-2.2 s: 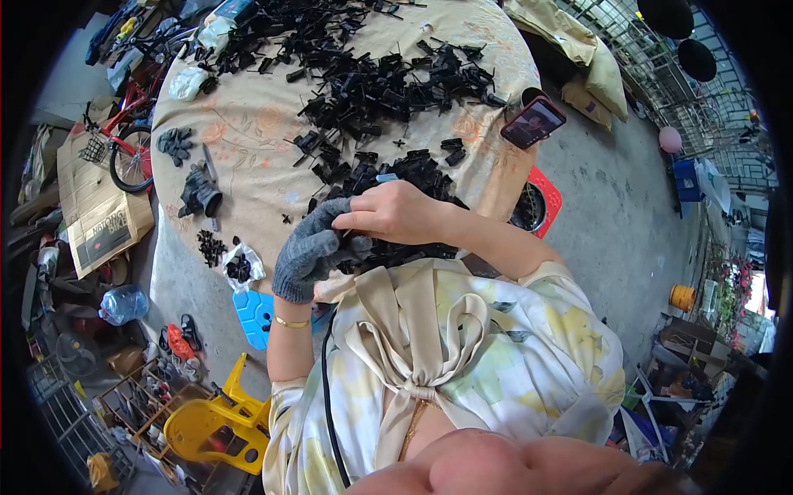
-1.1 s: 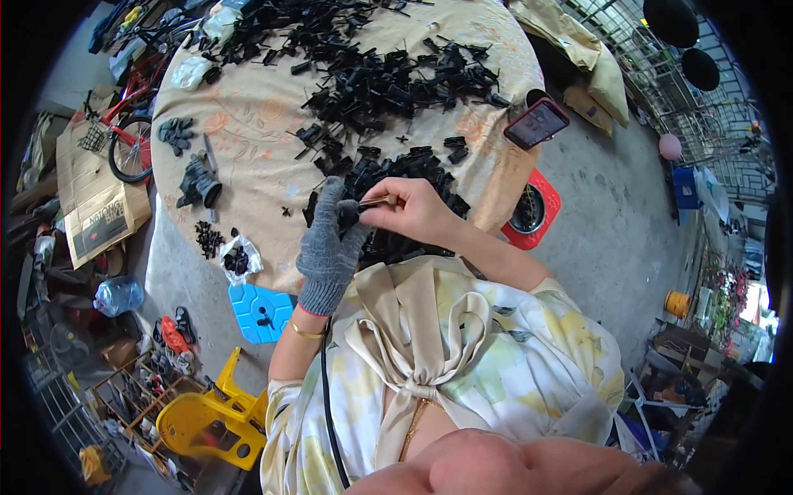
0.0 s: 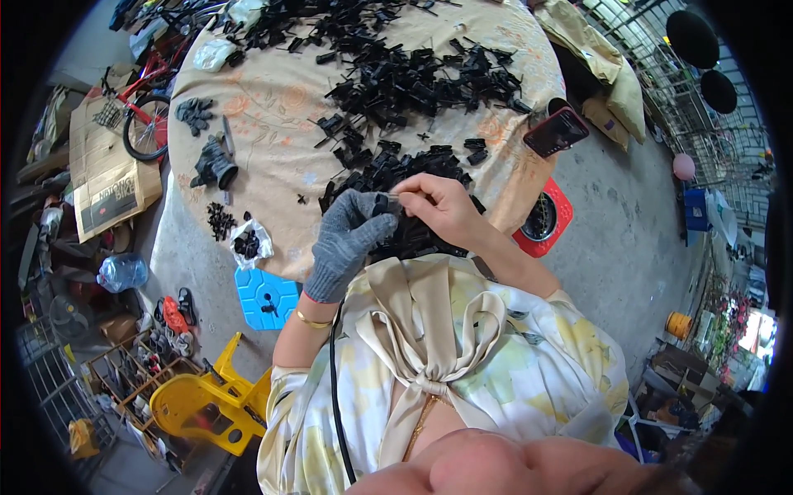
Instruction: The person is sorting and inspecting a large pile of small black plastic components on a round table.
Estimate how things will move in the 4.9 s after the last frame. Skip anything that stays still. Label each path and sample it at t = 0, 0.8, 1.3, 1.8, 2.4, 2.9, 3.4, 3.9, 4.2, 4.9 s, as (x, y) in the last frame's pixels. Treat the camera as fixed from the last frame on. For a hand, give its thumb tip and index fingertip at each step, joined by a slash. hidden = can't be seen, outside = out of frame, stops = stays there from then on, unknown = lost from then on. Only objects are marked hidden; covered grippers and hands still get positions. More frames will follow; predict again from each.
small metal trimming tool with blue handle: (393, 198) (385, 211) (364, 188) (345, 167) (375, 196) (366, 206) (379, 206) (384, 204) (403, 202) (381, 212)
black plastic component: hidden hidden hidden (342, 158) (358, 207) (360, 199) (366, 211) (373, 207) (387, 221) (369, 211)
left hand: (391, 221)/(376, 214) (378, 225)/(373, 208) (350, 218)/(346, 197) (348, 212)/(312, 173) (377, 232)/(363, 180) (373, 216)/(359, 179) (370, 213)/(368, 195) (372, 218)/(370, 178) (367, 238)/(372, 208) (376, 221)/(366, 196)
right hand: (398, 203)/(391, 202) (383, 212)/(382, 220) (359, 156)/(359, 155) (354, 167)/(350, 162) (364, 213)/(369, 206) (369, 204)/(365, 210) (372, 205)/(366, 215) (373, 216)/(374, 199) (396, 212)/(393, 202) (388, 209)/(386, 212)

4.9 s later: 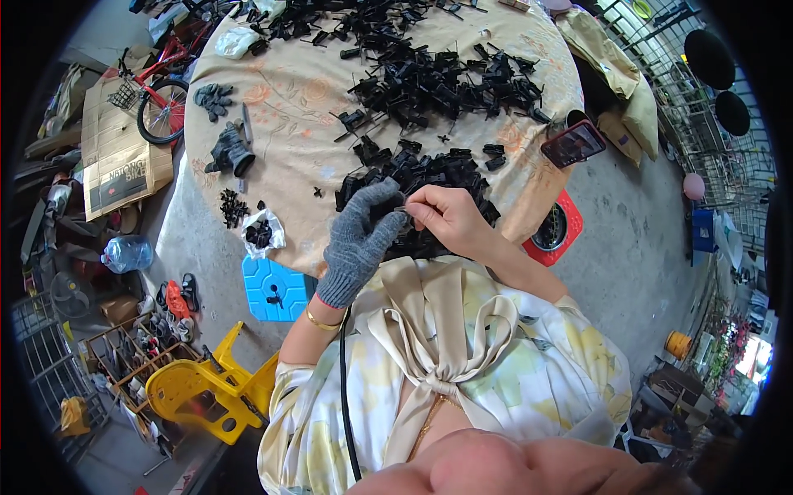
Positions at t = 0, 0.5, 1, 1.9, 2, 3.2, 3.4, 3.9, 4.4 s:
small metal trimming tool with blue handle: (403, 209) (393, 215) (401, 132) (427, 168) (431, 172) (397, 213) (412, 211) (431, 216) (411, 212)
black plastic component: hidden hidden hidden (380, 225) (384, 226) (391, 223) (391, 220) (412, 238) (401, 211)
left hand: (397, 218)/(389, 192) (385, 226)/(385, 209) (376, 221)/(372, 192) (358, 214)/(385, 195) (363, 218)/(390, 198) (390, 225)/(383, 202) (397, 234)/(387, 192) (394, 253)/(404, 227) (398, 223)/(396, 212)
right hand: (410, 207)/(407, 210) (393, 212)/(397, 210) (364, 143)/(365, 142) (397, 225)/(397, 217) (400, 227)/(400, 219) (394, 213)/(393, 219) (403, 223)/(406, 213) (421, 228)/(417, 219) (418, 213)/(414, 210)

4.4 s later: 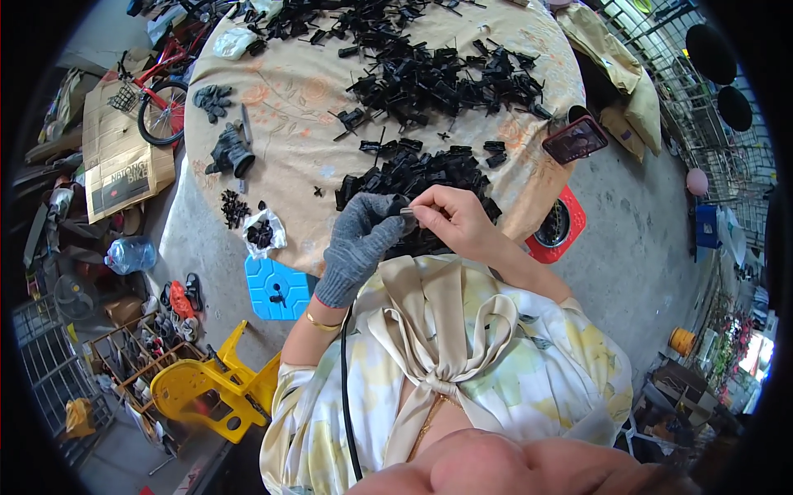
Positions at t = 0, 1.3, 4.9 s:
small metal trimming tool with blue handle: (409, 212) (410, 139) hidden
left hand: (396, 223)/(394, 212) (382, 214)/(374, 185) (365, 219)/(363, 196)
right hand: (416, 212)/(413, 210) (415, 147)/(414, 140) unknown

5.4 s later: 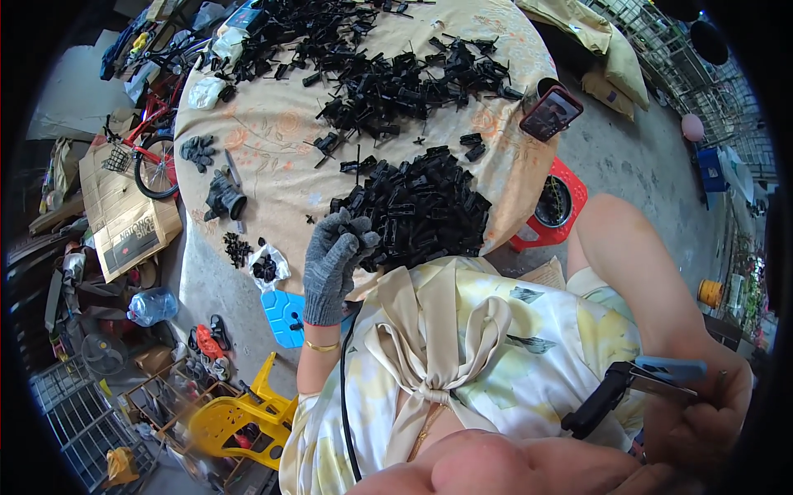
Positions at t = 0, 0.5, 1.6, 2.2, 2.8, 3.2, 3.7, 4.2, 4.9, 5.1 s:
small metal trimming tool with blue handle: (665, 376) hidden (371, 225) (382, 225) (403, 216) (393, 218) (385, 228) (374, 171) (360, 202) (368, 190)
black plastic component: (598, 400) hidden (358, 226) (369, 226) (390, 241) (383, 228) (375, 235) hidden hidden hidden
black plastic component: hidden hidden hidden hidden hidden (346, 170) (346, 170) (346, 170) (336, 199) (336, 195)
left hand: (350, 240)/(346, 217) (357, 240)/(347, 214) (375, 235)/(355, 206) (383, 238)/(365, 207) (377, 257)/(383, 226) (383, 239)/(376, 230) (385, 243)/(373, 222) (372, 233)/(362, 212) (348, 216)/(328, 175) (341, 207)/(324, 177)

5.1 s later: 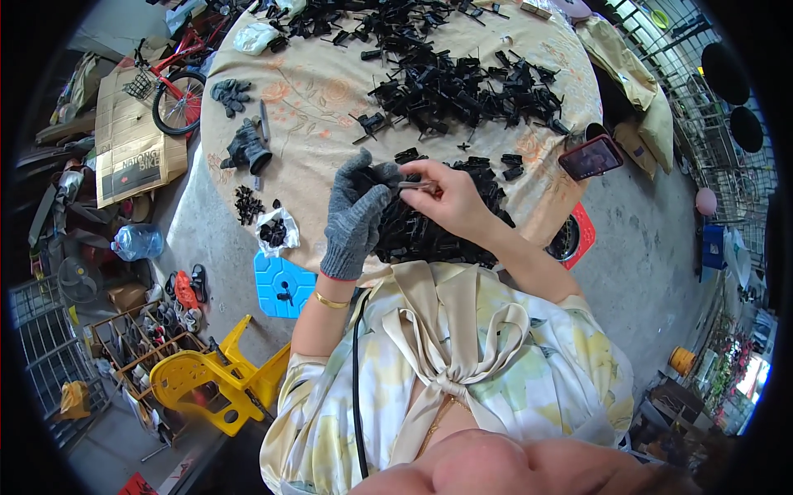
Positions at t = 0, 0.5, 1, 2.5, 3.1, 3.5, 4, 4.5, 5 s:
small metal trimming tool with blue handle: (413, 184) (398, 201) (411, 207) (412, 213) (403, 209) (396, 208) (393, 206) (391, 208) (385, 176)
black plastic component: (382, 181) (384, 206) (405, 213) (403, 221) (389, 216) (382, 213) (379, 210) (380, 215) hidden
left hand: (382, 194)/(370, 158) (399, 217)/(387, 190) (410, 225)/(395, 180) (403, 226)/(401, 206) (399, 223)/(388, 201) (400, 221)/(387, 195) (395, 219)/(382, 196) (388, 220)/(379, 203) (379, 224)/(378, 212)
right hand: (405, 195)/(400, 183) (399, 204)/(395, 210) (403, 218)/(405, 202) (413, 214)/(412, 217) (404, 213)/(404, 218) (400, 207)/(401, 217) (397, 204)/(397, 213) (393, 206)/(393, 213) (358, 132)/(357, 128)

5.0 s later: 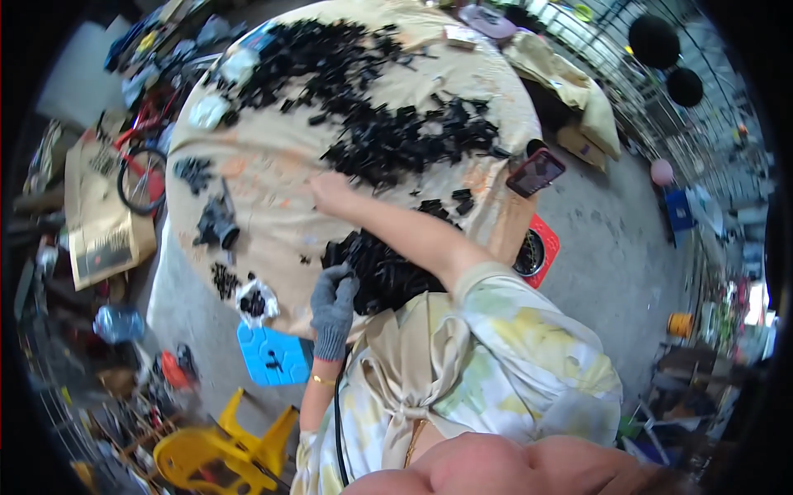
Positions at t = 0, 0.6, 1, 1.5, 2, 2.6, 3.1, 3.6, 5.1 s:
small metal trimming tool with blue handle: (344, 238) (331, 205) (412, 238) (413, 254) (423, 264) (466, 228) (354, 202) hidden (385, 264)
black plastic component: hidden hidden (383, 250) (385, 260) (383, 278) (371, 249) hidden hidden hidden
black plastic component: hidden hidden (330, 194) (330, 194) (330, 194) (330, 194) (330, 194) (323, 193) (380, 276)
left hand: (348, 282)/(345, 272) (360, 279)/(355, 257) (382, 269)/(368, 232) (378, 278)/(373, 242) (395, 294)/(389, 256) (377, 256)/(369, 236) (347, 269)/(348, 249) (344, 276)/(325, 250) (382, 278)/(373, 260)
right hand: (313, 199)/(311, 196) (337, 212)/(332, 200) (383, 265)/(380, 245) (386, 292)/(376, 271) (404, 294)/(384, 258) (450, 244)/(444, 226) (357, 205)/(355, 200) (336, 206)/(336, 205) (386, 265)/(384, 268)

